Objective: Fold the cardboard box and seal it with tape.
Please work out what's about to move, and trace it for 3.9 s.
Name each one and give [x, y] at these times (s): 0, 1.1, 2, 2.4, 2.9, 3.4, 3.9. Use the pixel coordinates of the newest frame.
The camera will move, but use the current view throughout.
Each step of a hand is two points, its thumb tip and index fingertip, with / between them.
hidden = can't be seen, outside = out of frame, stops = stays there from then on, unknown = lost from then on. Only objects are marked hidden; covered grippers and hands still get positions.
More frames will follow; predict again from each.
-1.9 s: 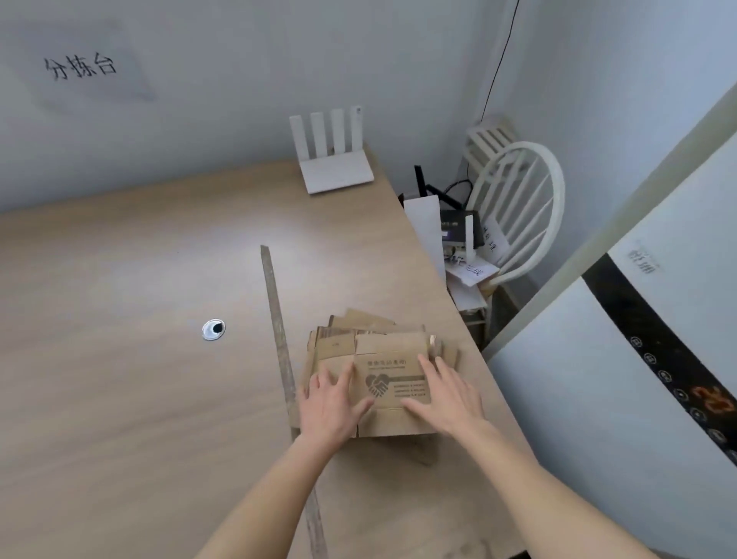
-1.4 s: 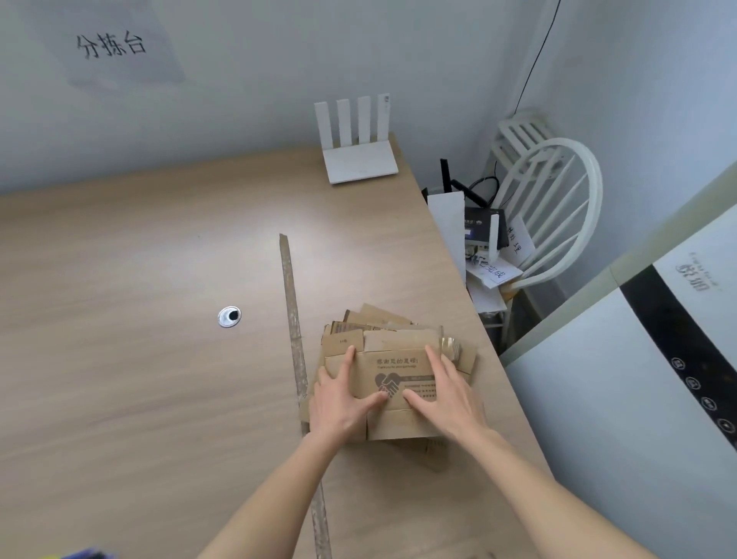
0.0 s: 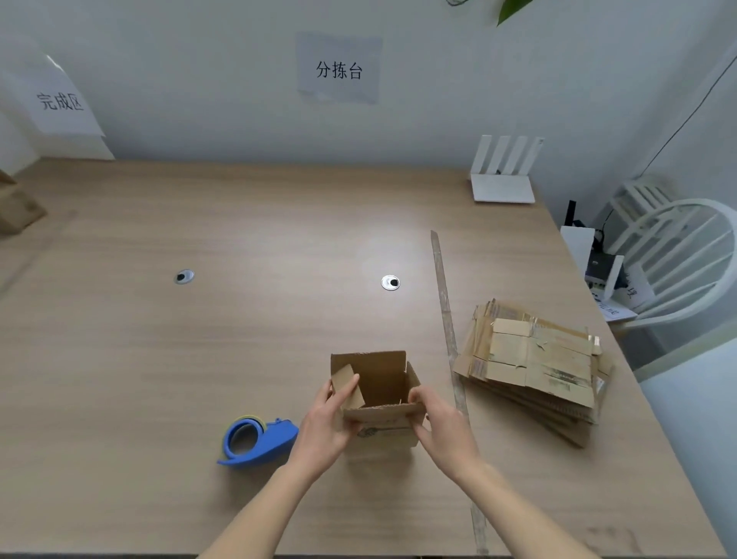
small cardboard box with heart logo: [375, 399] [366, 426] [358, 425] [358, 427] [370, 439] [377, 442] [379, 447]
blue tape dispenser: [258, 441] [258, 441] [261, 439] [276, 430] [342, 426] [351, 428] [366, 425]
left hand: [364, 419]/[361, 372] [351, 426]/[336, 398] [286, 447]/[263, 407] [280, 432]/[274, 410] [370, 411]/[361, 399] [378, 416]/[365, 397] [391, 415]/[367, 398]
right hand: [414, 421]/[407, 401] [395, 425]/[396, 399] [379, 428]/[383, 398] [381, 431]/[385, 406] [391, 422]/[376, 404] [397, 414]/[395, 421] [418, 432]/[411, 436]

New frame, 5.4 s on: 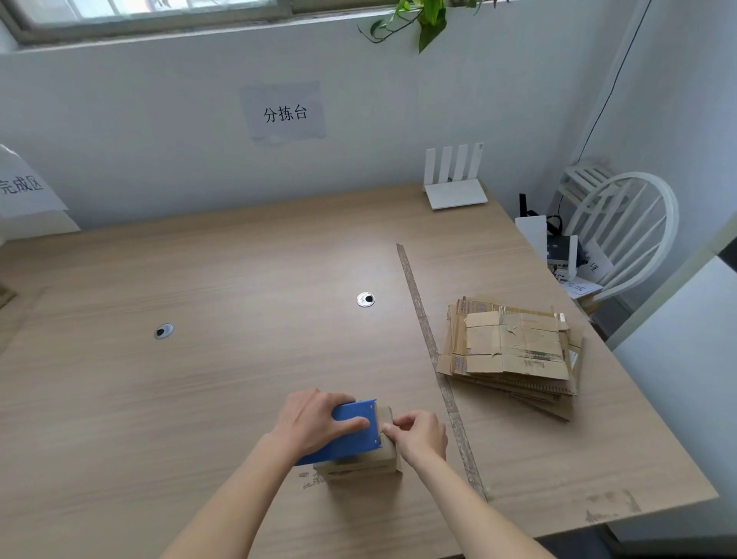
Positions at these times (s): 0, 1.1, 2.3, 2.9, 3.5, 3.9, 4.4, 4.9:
small cardboard box with heart logo: [362, 452] [347, 442] [356, 444] [376, 409] stops
blue tape dispenser: [342, 432] [250, 452] [270, 462] [293, 458] [315, 412] [313, 412] [310, 447] [320, 448]
left hand: [366, 415]/[357, 399] [273, 438]/[264, 428] [275, 458]/[272, 436] [298, 455]/[300, 425] [314, 413]/[322, 380] [313, 408]/[318, 375] [327, 431]/[320, 414] [336, 432]/[328, 416]
right hand: [385, 422]/[394, 423] [374, 429]/[383, 426] [330, 472]/[327, 435] [390, 439]/[367, 406] [340, 396]/[335, 382] [349, 395]/[344, 393] [427, 418]/[426, 417] [430, 418]/[428, 417]

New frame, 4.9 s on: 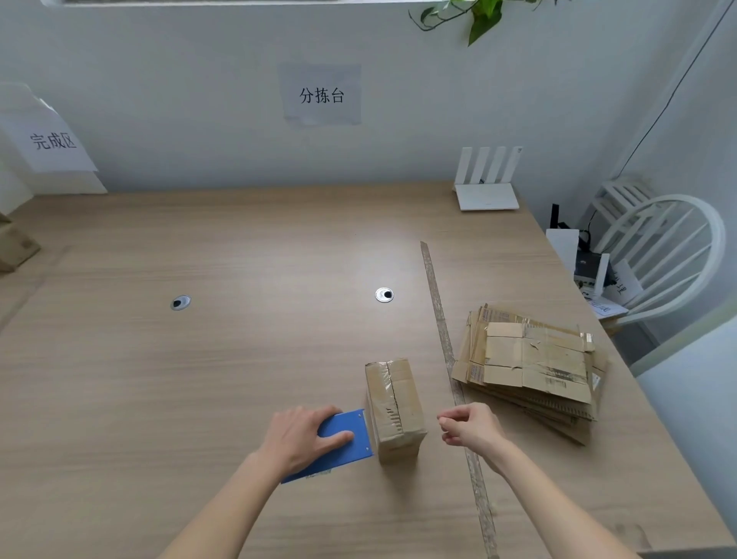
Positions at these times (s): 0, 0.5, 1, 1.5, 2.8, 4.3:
small cardboard box with heart logo: [394, 409] [394, 409] [385, 408] [379, 411] [381, 418] [401, 420]
blue tape dispenser: [332, 444] [340, 442] [324, 448] [318, 451] [326, 454] [293, 457]
left hand: [350, 430]/[342, 411] [356, 430]/[346, 409] [344, 432]/[336, 416] [339, 436]/[328, 422] [352, 443]/[336, 437] [395, 447]/[396, 411]
right hand: [445, 426]/[442, 425] [433, 414]/[440, 392] [370, 424]/[412, 376] [372, 428]/[406, 377] [362, 456]/[391, 395] [412, 432]/[400, 401]

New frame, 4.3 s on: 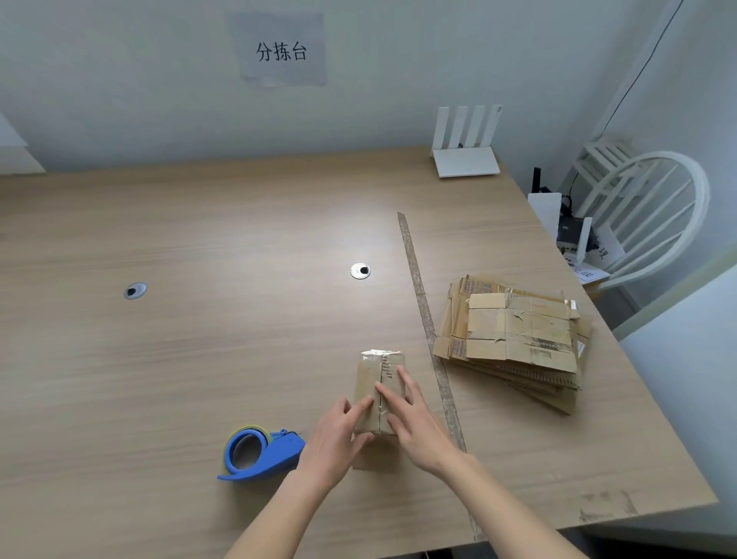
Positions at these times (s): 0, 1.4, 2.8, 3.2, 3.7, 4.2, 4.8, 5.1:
blue tape dispenser: [260, 453] [280, 427] [304, 427] [314, 423] [301, 433] [313, 430] [299, 423] [288, 426]
left hand: [372, 434]/[372, 395] [295, 436]/[298, 402] [327, 405]/[322, 391] [336, 405]/[325, 392] [326, 416]/[317, 399] [339, 413]/[309, 415] [328, 426]/[314, 406] [326, 422]/[307, 411]
right hand: [390, 416]/[377, 383] [322, 408]/[315, 375] [413, 412]/[416, 418] [404, 397]/[424, 365] [357, 405]/[390, 361] [360, 405]/[391, 360] [352, 421]/[391, 365] [362, 394]/[385, 366]

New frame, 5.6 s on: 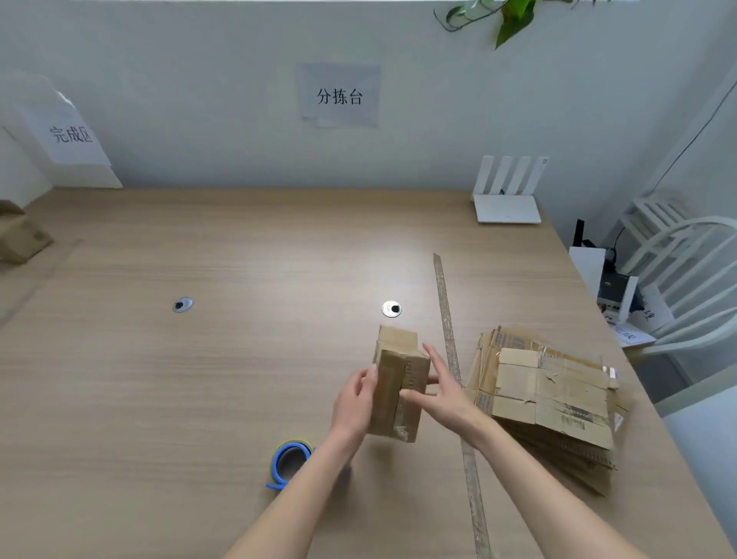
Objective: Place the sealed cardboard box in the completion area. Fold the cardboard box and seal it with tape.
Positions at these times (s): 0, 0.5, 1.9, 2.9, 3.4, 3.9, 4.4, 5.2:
small cardboard box with heart logo: [398, 384] [407, 236] outside outside outside outside outside hidden
left hand: [377, 367]/[384, 370] [413, 264]/[334, 246] outside outside outside outside outside outside
right hand: [399, 390]/[418, 347] [413, 268]/[447, 208] outside outside outside outside outside outside

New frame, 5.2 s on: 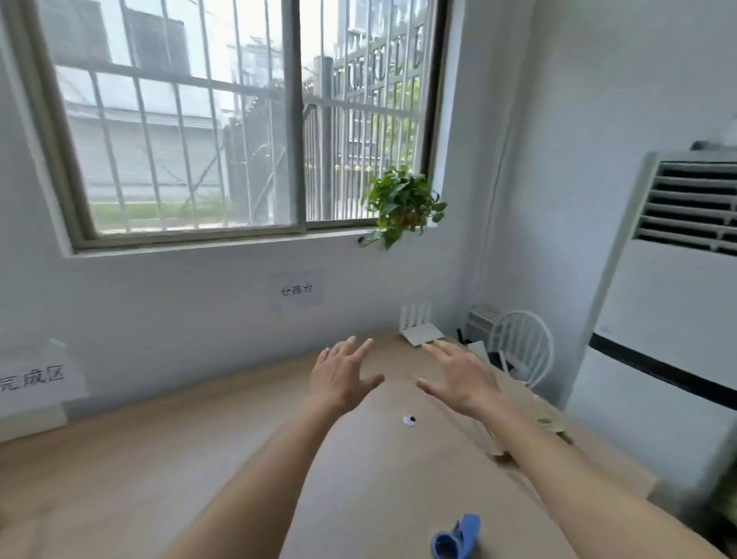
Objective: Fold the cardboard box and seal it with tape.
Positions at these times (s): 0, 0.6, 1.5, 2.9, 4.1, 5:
plain worn cardboard box: hidden [579, 402] [529, 419] [537, 496] [535, 508] [529, 513]
left hand: [384, 372]/[369, 333] [611, 363]/[590, 334] [533, 403]/[509, 391] [554, 487]/[527, 455] [542, 506]/[525, 469] [546, 521]/[528, 493]
right hand: [416, 378]/[426, 339] [664, 390]/[674, 366] [549, 407]/[546, 392] [558, 480]/[538, 456] [555, 488]/[539, 477] [555, 500]/[536, 474]

